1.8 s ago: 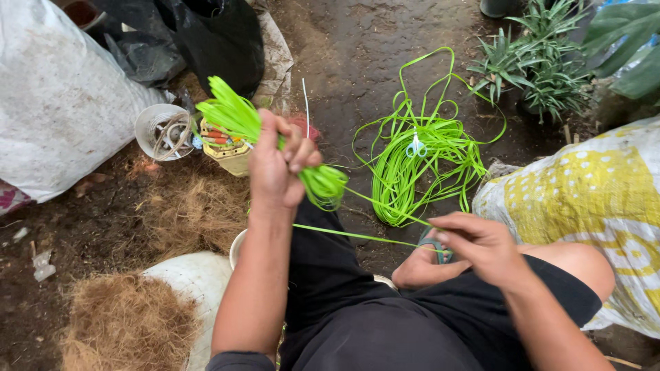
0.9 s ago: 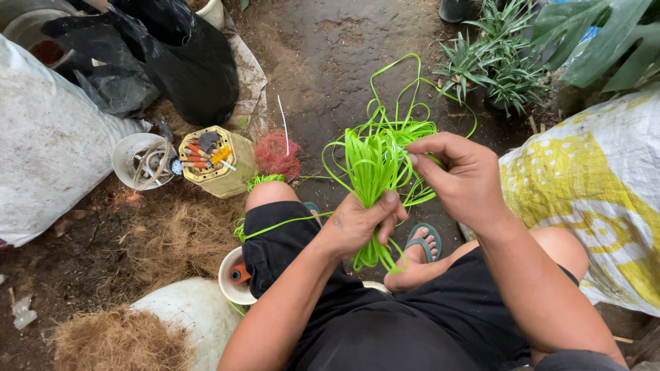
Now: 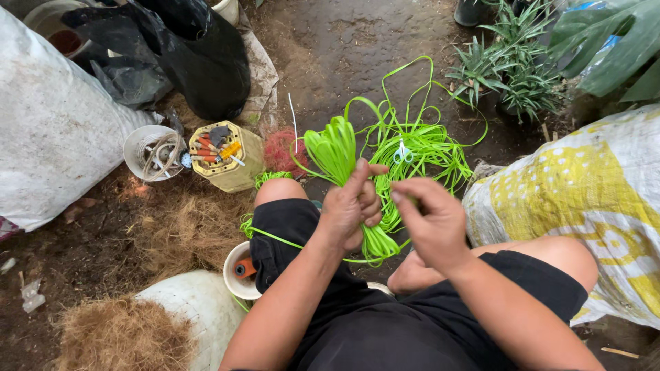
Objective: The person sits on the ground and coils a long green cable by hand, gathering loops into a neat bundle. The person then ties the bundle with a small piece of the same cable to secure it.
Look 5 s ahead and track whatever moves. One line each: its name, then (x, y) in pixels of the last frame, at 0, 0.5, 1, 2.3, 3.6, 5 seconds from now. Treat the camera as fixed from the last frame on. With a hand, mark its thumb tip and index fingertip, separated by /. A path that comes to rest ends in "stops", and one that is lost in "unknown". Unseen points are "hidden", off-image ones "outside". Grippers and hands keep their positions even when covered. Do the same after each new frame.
coiled green cable bundle: (351, 185) (336, 182) (251, 160) (381, 188) (347, 178) (359, 201)
left hand: (359, 162)/(383, 173) (348, 164)/(359, 193) (249, 135)/(269, 167) (405, 184)/(421, 192) (359, 160)/(373, 179) (374, 177)/(377, 200)
right hand: (398, 195)/(397, 188) (372, 222)/(367, 210) (436, 251)/(426, 237) (414, 152)/(412, 142) (378, 204)/(374, 192) (365, 236)/(353, 224)

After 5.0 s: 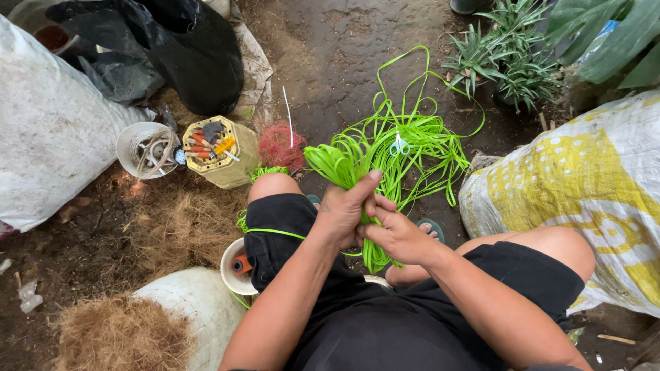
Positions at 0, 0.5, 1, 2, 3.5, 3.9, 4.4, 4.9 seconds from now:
coiled green cable bundle: (357, 196) (277, 166) (336, 178) (362, 199) (276, 167) (342, 182) (365, 194) (346, 190)
left hand: (372, 171)/(375, 195) (279, 129)/(290, 165) (355, 153)/(372, 163) (388, 180)/(397, 191) (278, 134)/(287, 168) (367, 162)/(367, 174) (396, 195)/(400, 176) (377, 190)/(374, 186)
right hand: (363, 230)/(351, 218) (418, 228)/(409, 214) (459, 198)/(449, 190) (408, 173)/(399, 163) (403, 237)/(393, 224) (401, 197)/(392, 188) (386, 196)/(376, 183) (439, 174)/(433, 165)

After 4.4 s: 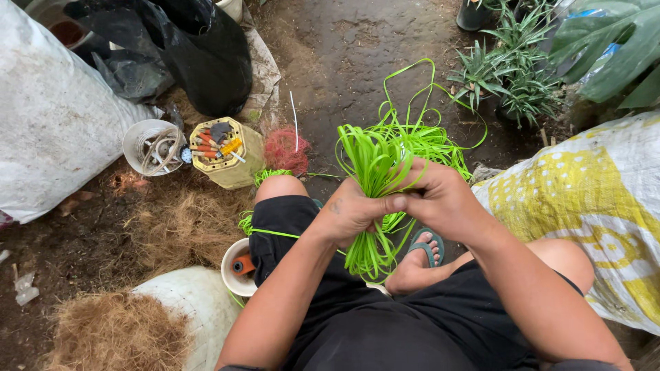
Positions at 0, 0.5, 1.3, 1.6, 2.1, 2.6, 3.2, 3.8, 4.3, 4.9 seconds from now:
coiled green cable bundle: (372, 198) (353, 193) (357, 201) (343, 192) (351, 185) (326, 180) (353, 182) (380, 199) (351, 185) (356, 187)
left hand: (403, 199)/(407, 182) (383, 194)/(380, 190) (381, 190)/(386, 199) (349, 163)/(364, 180) (374, 165)/(370, 173) (331, 148)/(340, 178) (376, 164)/(388, 172) (407, 195)/(414, 192) (360, 160)/(373, 177) (370, 161)/(375, 184)
right hand: (393, 200)/(383, 187) (444, 181)/(439, 172) (437, 166)/(434, 154) (530, 109)/(537, 104) (380, 215)/(375, 205) (377, 222)/(371, 211) (436, 209)/(428, 199) (410, 184)/(407, 177) (553, 115)/(566, 111) (381, 211)/(378, 202)

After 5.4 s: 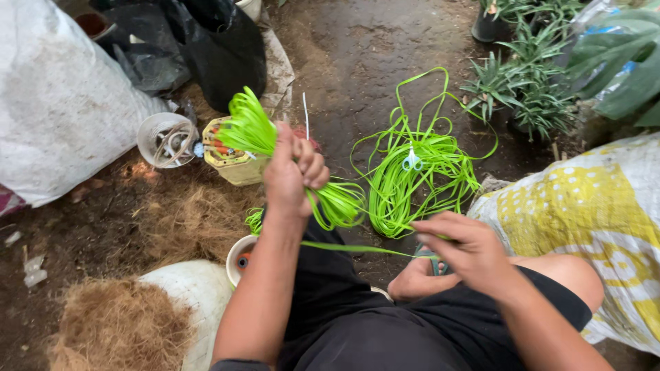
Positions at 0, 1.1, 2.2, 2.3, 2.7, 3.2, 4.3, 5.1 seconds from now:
coiled green cable bundle: (287, 163) (390, 198) (354, 177) (340, 172) (301, 156) (389, 193) (375, 178) (277, 149)
left hand: (274, 126)/(292, 155) (413, 189)/(421, 192) (369, 149)/(374, 179) (349, 142)/(354, 174) (314, 128)/(316, 162) (415, 184)/(422, 176) (400, 163)/(402, 168) (282, 119)/(296, 149)
right hand: (425, 242)/(418, 227) (437, 180)/(436, 172) (384, 221)/(379, 210) (386, 229)/(378, 216) (482, 229)/(473, 218) (422, 185)/(424, 180) (408, 194)/(406, 182) (492, 228)/(481, 216)

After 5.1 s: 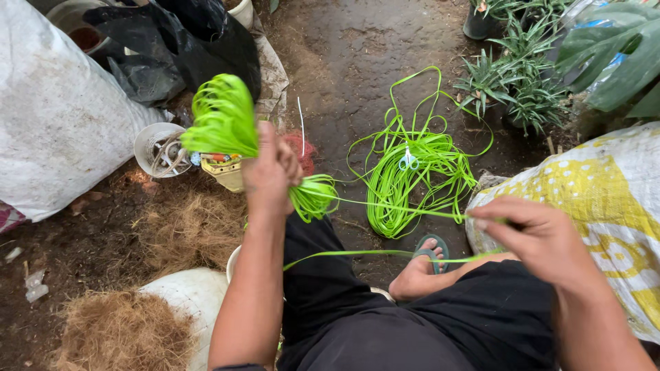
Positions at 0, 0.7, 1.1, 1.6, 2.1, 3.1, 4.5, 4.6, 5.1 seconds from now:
coiled green cable bundle: (263, 155) (385, 197) (381, 194) (361, 182) (350, 181) (353, 179) (358, 184) (351, 181) (375, 189)
left hand: (267, 125)/(283, 154) (417, 185)/(416, 190) (407, 181)/(417, 185) (372, 157)/(389, 175) (362, 155)/(372, 177) (375, 161)/(382, 166) (382, 171)/(381, 177) (375, 161)/(372, 180) (405, 171)/(397, 189)
right hand: (480, 223)/(470, 211) (423, 172)/(422, 166) (430, 165)/(428, 155) (425, 182)/(427, 172) (384, 212)/(379, 197) (461, 200)/(452, 192) (526, 142)/(519, 135) (576, 128)/(576, 124) (406, 202)/(396, 193)

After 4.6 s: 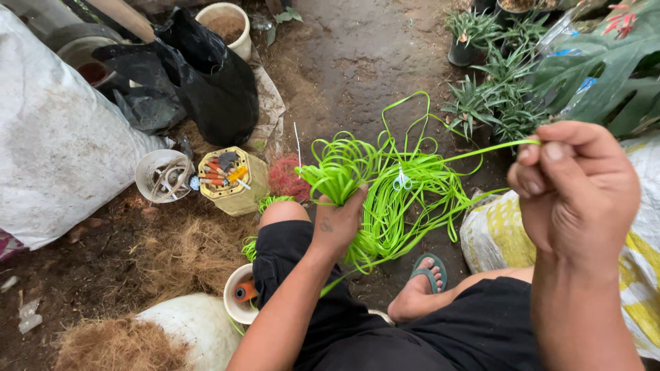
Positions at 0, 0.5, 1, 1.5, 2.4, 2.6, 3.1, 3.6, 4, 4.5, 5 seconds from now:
coiled green cable bundle: (343, 204) (367, 212) (349, 199) (324, 191) (318, 193) (307, 185) (293, 184) (372, 216) (379, 224) (352, 217) (368, 218)
left hand: (365, 185)/(363, 203) (393, 194)/(387, 212) (363, 175)/(367, 197) (336, 163)/(340, 189) (338, 163)/(337, 185) (320, 152)/(324, 190) (312, 160)/(309, 188) (396, 201)/(409, 198) (407, 218)/(417, 199) (379, 203)/(387, 197) (396, 202)/(398, 195)
right hand: (540, 153)/(539, 150) (396, 224)/(386, 216) (387, 231)/(381, 226) (385, 244)/(378, 234) (430, 246)/(422, 209) (376, 270)/(365, 247) (447, 247)/(440, 239) (408, 211)/(401, 206) (408, 209)/(400, 205) (457, 193)/(455, 180) (395, 217)/(389, 205)

